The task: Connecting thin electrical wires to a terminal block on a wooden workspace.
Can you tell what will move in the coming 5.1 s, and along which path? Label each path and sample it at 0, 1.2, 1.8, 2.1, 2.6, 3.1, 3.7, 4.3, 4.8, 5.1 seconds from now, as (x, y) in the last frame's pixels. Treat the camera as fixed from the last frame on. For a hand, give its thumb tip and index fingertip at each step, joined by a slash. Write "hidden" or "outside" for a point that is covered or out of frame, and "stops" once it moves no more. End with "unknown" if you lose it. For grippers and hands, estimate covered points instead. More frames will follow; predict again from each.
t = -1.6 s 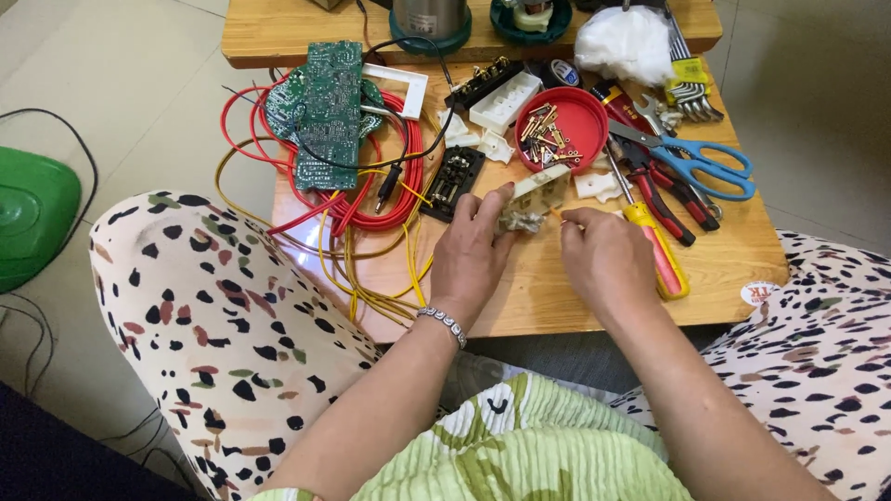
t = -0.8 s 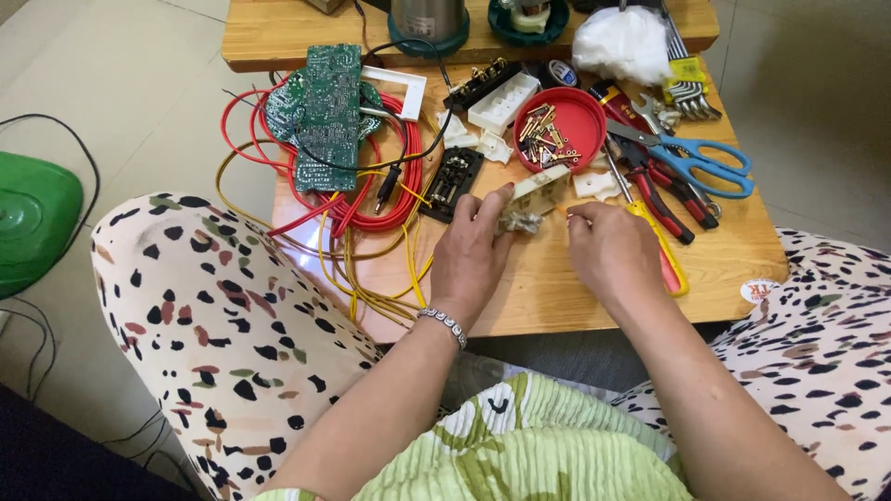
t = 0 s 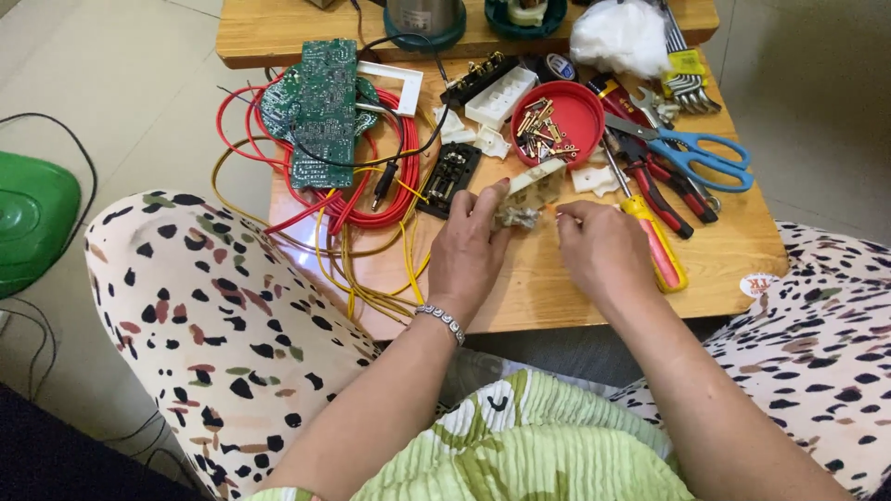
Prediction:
left hand: (507, 233)/(505, 189) (502, 233)/(508, 191) (503, 232)/(504, 189) (500, 232)/(501, 187) (498, 234)/(502, 187) (497, 235)/(503, 187) (501, 235)/(502, 188) (506, 233)/(501, 184) (504, 234)/(508, 181) (510, 223)/(495, 155)
right hand: (566, 221)/(556, 217) (570, 219)/(562, 213) (563, 224)/(554, 219) (540, 230)/(528, 225) (546, 229)/(535, 225) (557, 225)/(546, 223) (566, 220)/(557, 216) (555, 226)/(547, 224) (581, 214)/(570, 212) (568, 224)/(556, 217)

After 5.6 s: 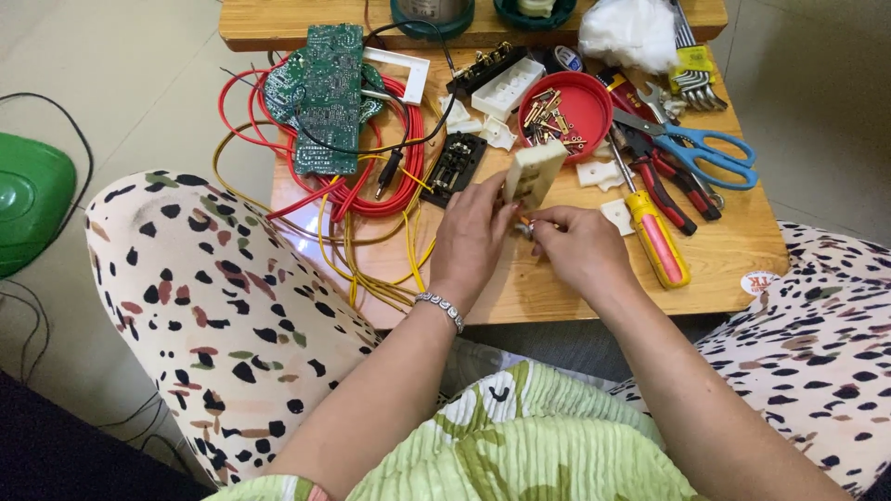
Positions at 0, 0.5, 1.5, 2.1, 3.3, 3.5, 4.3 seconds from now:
cream plastic terminal block: (535, 174) (528, 170) (527, 173) (508, 169) (512, 152) (514, 150) (529, 163)
thin orange stick tool: (526, 217) (537, 214) (526, 211) (519, 203) (525, 207) (550, 200) (546, 206)
left hand: (517, 210)/(508, 176) (517, 208)/(503, 182) (508, 207)/(502, 182) (503, 196)/(497, 176) (500, 193)/(493, 174) (505, 195)/(491, 169) (504, 201)/(500, 139)
right hand: (541, 232)/(532, 225) (552, 226)/(543, 220) (543, 224)/(533, 219) (546, 223)/(535, 216) (543, 220)/(532, 212) (563, 216)/(553, 208) (564, 217)/(552, 215)

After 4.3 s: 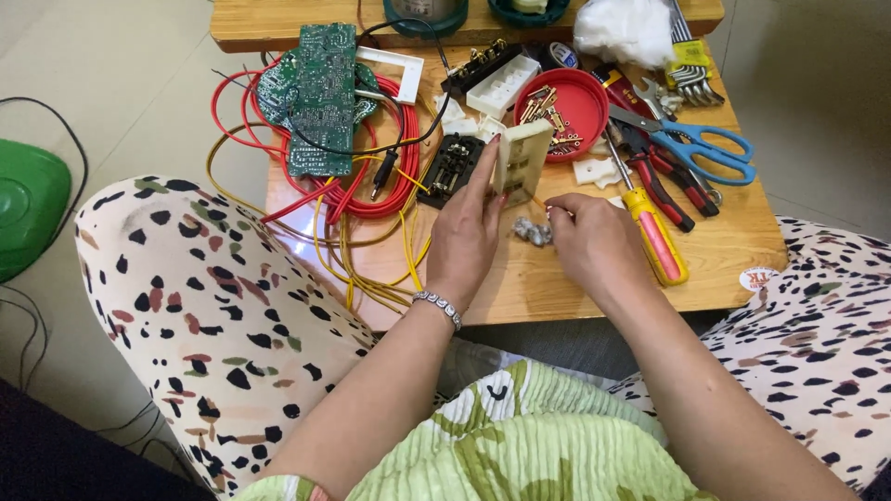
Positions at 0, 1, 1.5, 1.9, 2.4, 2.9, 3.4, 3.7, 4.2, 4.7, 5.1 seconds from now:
thin orange stick tool: (540, 205) (541, 212) (540, 205) (540, 203) (535, 210) (545, 211) (549, 211) (541, 209) (537, 209) (537, 212) (525, 219)
left hand: (499, 200)/(493, 138) (510, 209)/(506, 141) (511, 210)/(515, 146) (508, 210)/(516, 147) (507, 208)/(512, 143) (509, 207)/(516, 146) (510, 207)/(519, 148) (504, 207)/(513, 147) (504, 210)/(511, 146) (505, 205)/(504, 142) (506, 205)/(512, 147)
right hand: (559, 215)/(546, 213) (557, 227)/(546, 214) (559, 218)/(547, 210) (558, 215)/(547, 209) (550, 224)/(538, 212) (565, 226)/(552, 219) (566, 229)/(554, 221) (560, 223)/(551, 216) (554, 222)/(545, 213) (551, 223)/(538, 212) (546, 242)/(537, 225)

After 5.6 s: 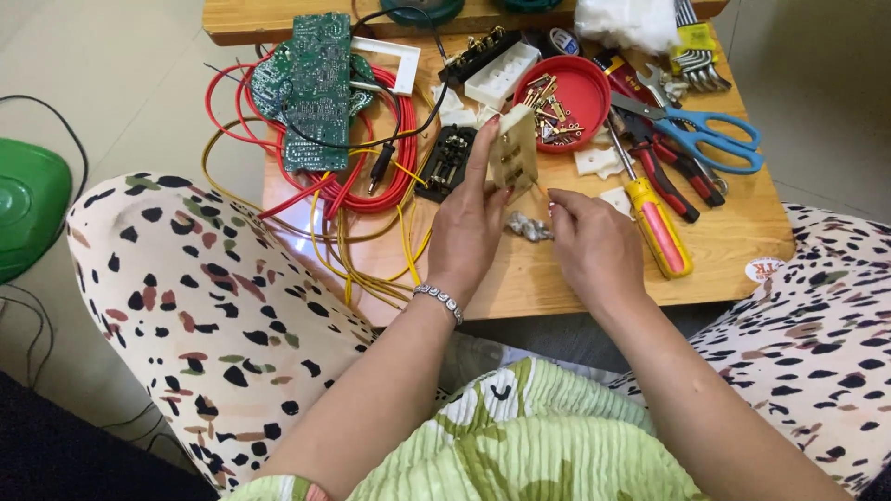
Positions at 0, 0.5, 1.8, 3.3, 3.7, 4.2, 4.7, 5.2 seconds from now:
thin orange stick tool: (543, 196) (514, 208) (521, 202) (515, 203) stops
right hand: (558, 210)/(550, 197) (535, 226)/(525, 214) (534, 221)/(524, 208) (538, 216)/(521, 208) (524, 222)/(517, 210) stops

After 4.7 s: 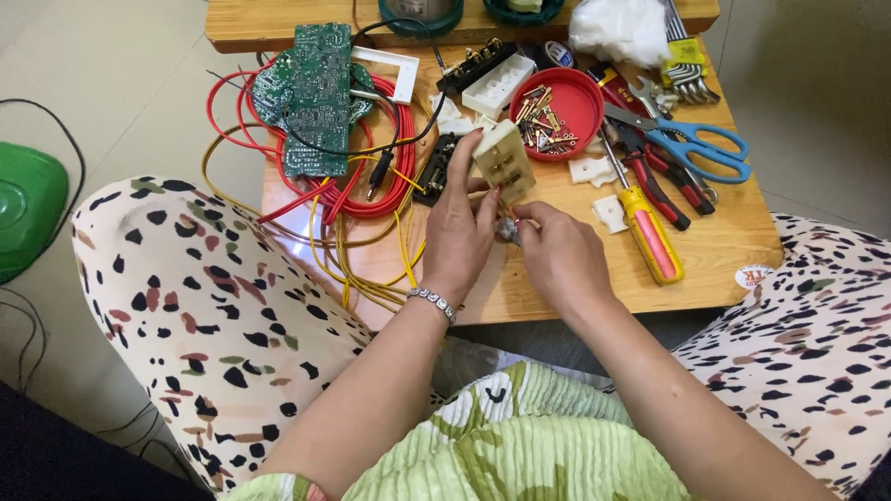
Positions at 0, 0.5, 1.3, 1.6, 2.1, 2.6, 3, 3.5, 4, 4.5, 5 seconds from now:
left hand: (495, 192)/(475, 129) (495, 191)/(469, 130) (489, 190)/(454, 133) (489, 190)/(454, 133) (486, 193)/(458, 136) (486, 190)/(460, 143) (497, 190)/(476, 174) (487, 182)/(449, 123) stops
right hand: (524, 226)/(511, 214) (527, 226)/(514, 219) (525, 214)/(519, 207) (530, 220)/(518, 215) (525, 217)/(516, 214) (533, 218)/(525, 210) (533, 215)/(523, 206) (532, 218)/(520, 208) (537, 219)/(527, 211) (533, 212)/(528, 201) (534, 214)/(525, 204)

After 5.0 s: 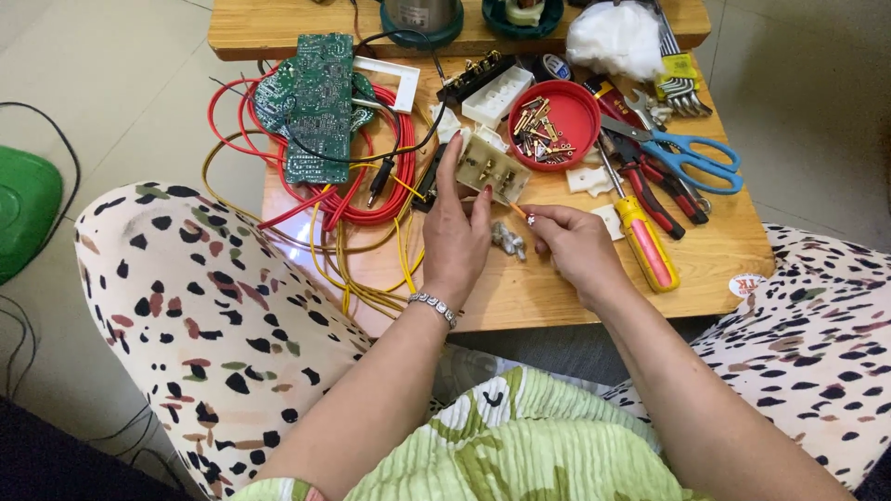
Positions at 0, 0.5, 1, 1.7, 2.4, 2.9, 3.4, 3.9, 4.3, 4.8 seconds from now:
left hand: (484, 193)/(451, 130) (486, 193)/(467, 131) (484, 196)/(471, 131) (487, 197)/(480, 142) (479, 195)/(466, 135) (482, 190)/(463, 133) (482, 189)/(462, 132) (484, 195)/(471, 136) stops

